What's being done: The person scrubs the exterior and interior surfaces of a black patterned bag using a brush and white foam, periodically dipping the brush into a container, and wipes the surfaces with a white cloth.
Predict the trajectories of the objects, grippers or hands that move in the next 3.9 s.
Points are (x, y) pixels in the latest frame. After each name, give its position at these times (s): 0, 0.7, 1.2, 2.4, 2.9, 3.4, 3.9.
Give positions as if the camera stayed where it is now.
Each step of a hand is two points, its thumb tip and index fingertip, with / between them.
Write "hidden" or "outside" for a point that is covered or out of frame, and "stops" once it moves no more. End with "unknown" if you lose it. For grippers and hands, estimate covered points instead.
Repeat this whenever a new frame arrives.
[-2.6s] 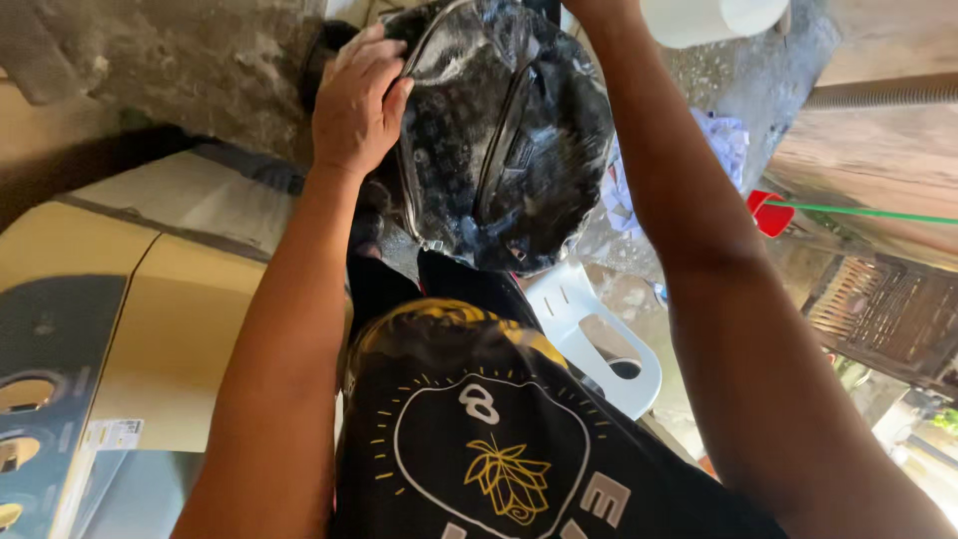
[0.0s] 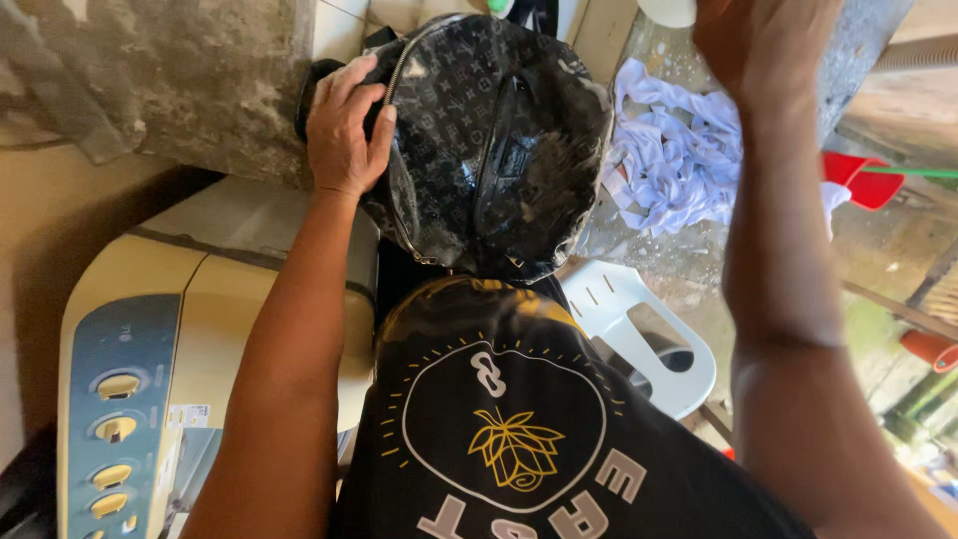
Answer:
black patterned backpack: (482, 147) (495, 144) (497, 163) (488, 161) (477, 152) stops
orange scrub brush: hidden (419, 201) (419, 97) (406, 153) (465, 236) (423, 166) (404, 107)
left hand: (391, 107)/(380, 91) (384, 95)/(387, 76) (381, 101)/(382, 83) (394, 114)/(379, 91) (381, 107)/(371, 91) (371, 99)/(368, 84) (370, 103)/(373, 92)
right hand: (680, 8)/outside (420, 193)/(400, 183) (406, 154)/(402, 148) (415, 177)/(419, 169) (455, 245)/(466, 228) (413, 142)/(431, 142) (409, 104)/(422, 108)

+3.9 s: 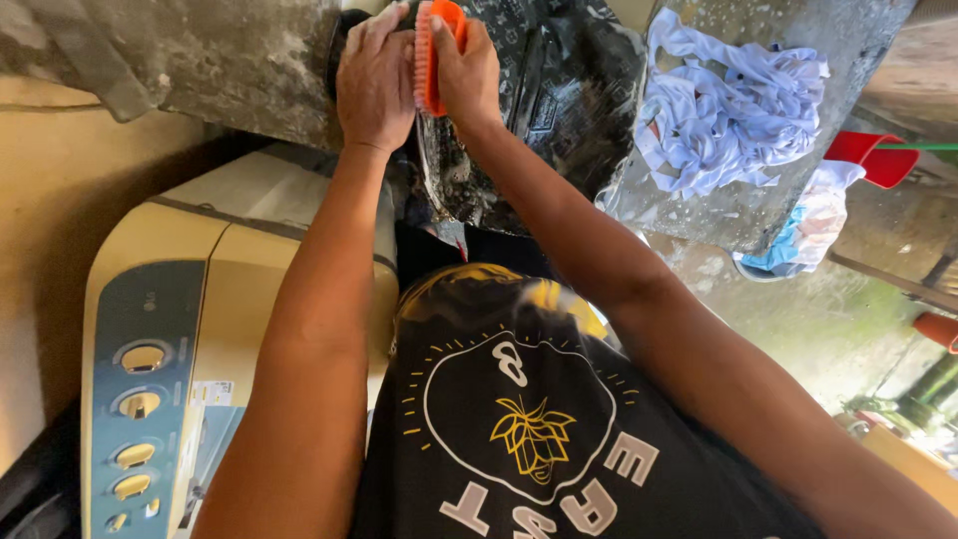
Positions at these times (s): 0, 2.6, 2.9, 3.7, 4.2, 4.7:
orange scrub brush: (437, 57) (521, 193) (513, 109) (540, 214) (608, 143) (565, 160)
left hand: (411, 44)/(413, 33) (406, 46)/(392, 15) (408, 51)/(395, 19) (392, 46)/(384, 16) (396, 48)/(382, 16) (419, 60)/(398, 35)
right hand: (443, 53)/(454, 59) (525, 204)/(511, 175) (514, 175)/(508, 145) (545, 231)/(542, 206) (605, 173)/(602, 145) outside

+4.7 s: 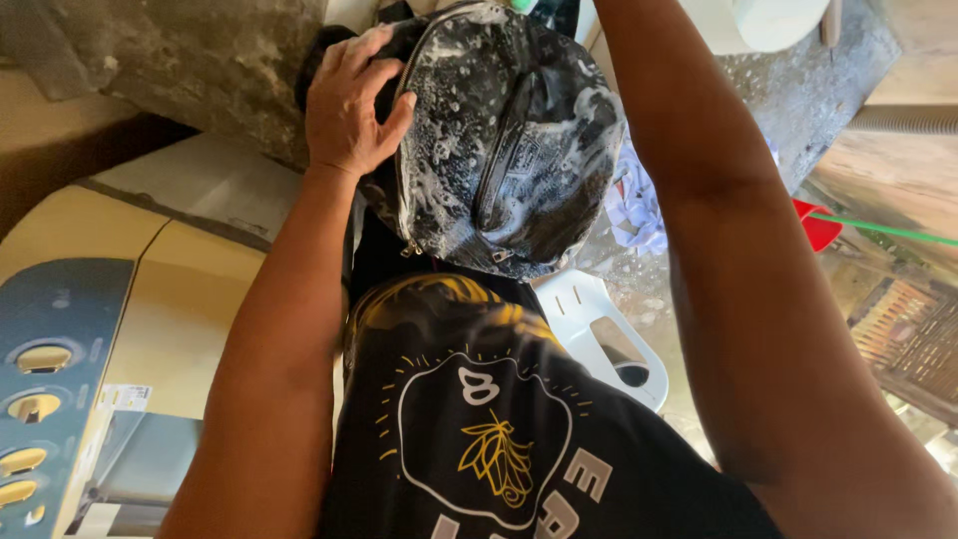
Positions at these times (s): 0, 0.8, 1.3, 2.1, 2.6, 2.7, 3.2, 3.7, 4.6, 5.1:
black patterned backpack: (494, 142) (497, 136) (486, 138) (491, 151) (500, 132) (493, 137) (493, 126) (492, 129) (472, 146) (477, 146)
orange scrub brush: (538, 202) (469, 220) (572, 204) (591, 170) (512, 239) (536, 202) (543, 212) (540, 184) (538, 103) (551, 214)
left hand: (412, 95)/(395, 69) (410, 88)/(393, 58) (388, 81)/(383, 55) (503, 189)/(479, 196) (508, 188)/(481, 190) (503, 193)/(480, 194) (530, 155)/(498, 124) (519, 177)/(498, 171) (512, 190)/(503, 161) (530, 164)/(510, 142)
right hand: (577, 22)/outside (518, 178)/(504, 151) (561, 229)/(576, 210) (573, 211)/(568, 185) (515, 229)/(518, 201) (522, 221)/(526, 198) (528, 230)/(547, 208) (533, 194)/(565, 168) (541, 110)/(565, 102) (540, 230)/(561, 218)

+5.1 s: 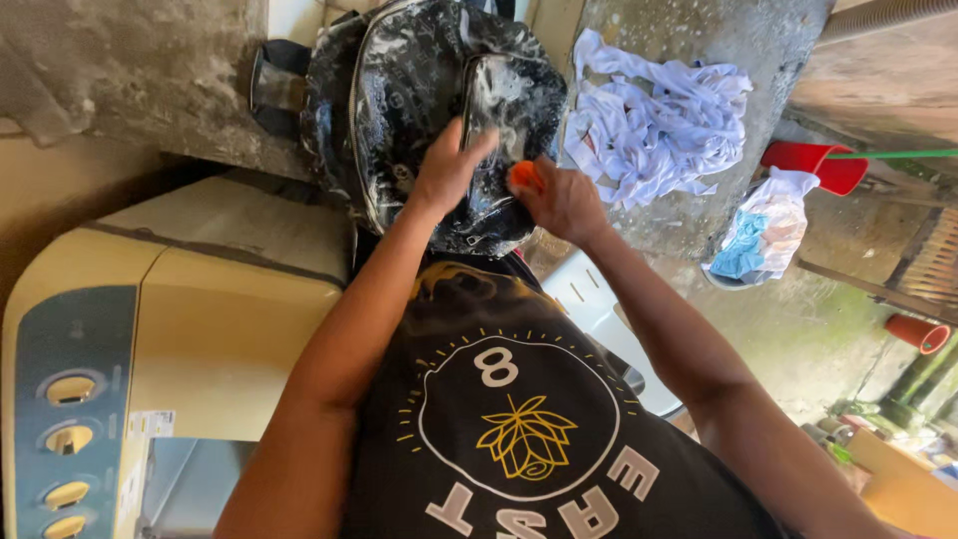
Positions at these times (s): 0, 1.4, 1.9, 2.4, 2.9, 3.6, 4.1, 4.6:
black patterned backpack: (437, 127) (440, 128) (420, 121) (428, 120) (427, 124) (459, 111) stops
orange scrub brush: (524, 177) (533, 25) (529, 126) (523, 198) (566, 161) hidden hidden hidden
left hand: (491, 132)/(471, 118) (463, 96)/(464, 89) (442, 91)/(447, 82) (435, 84)/(430, 74) (425, 84)/(421, 73) (451, 128)/(443, 154) (452, 128)/(450, 149) (448, 124)/(446, 140)
right hand: (516, 194)/(535, 179) (500, 28)/(513, 26) (525, 140)/(543, 109) (509, 212)/(511, 195) (544, 180)/(555, 161) (650, 52)/(669, 22) unknown

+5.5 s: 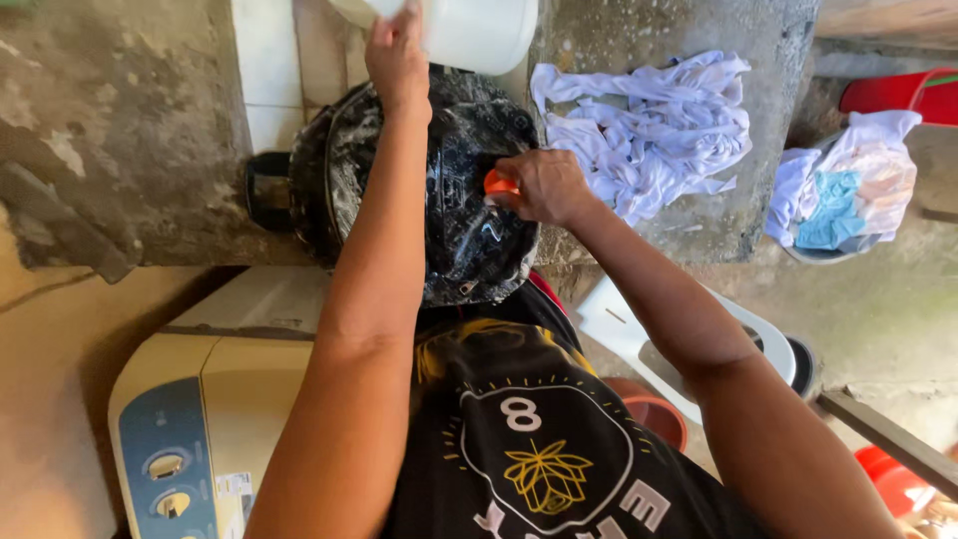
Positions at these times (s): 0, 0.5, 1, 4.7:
black patterned backpack: (427, 187) (427, 187) (427, 187) (439, 162)
orange scrub brush: (500, 183) (520, 188) (480, 224) (455, 189)
white plastic container: (457, 30) (670, 27) (673, 37) (673, 37)
left hand: (414, 4)/(414, 24) (647, 39)/(646, 26) (573, 22)/(564, 5) (434, 160)/(473, 171)
right hand: (490, 201)/(501, 182) (479, 232)/(480, 210) (474, 235)/(487, 216) (469, 193)/(471, 171)

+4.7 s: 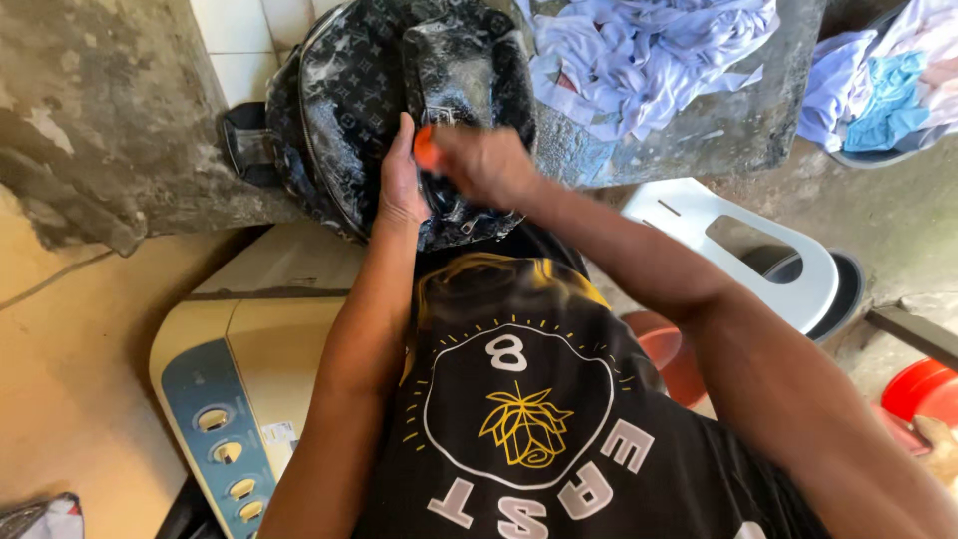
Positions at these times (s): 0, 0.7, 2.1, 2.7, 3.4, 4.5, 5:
black patterned backpack: (401, 120) (389, 114) (444, 131) (438, 141) (395, 118) (402, 130) (406, 128)
orange scrub brush: (428, 147) hidden (537, 202) (515, 206) (507, 169) (448, 127) (447, 150)
left hand: (406, 114)/(450, 121) (426, 123)/(444, 102) (449, 123)/(489, 111) (430, 123)/(488, 108) (396, 168)/(370, 153) (391, 137)/(368, 110) (393, 133)/(377, 106)

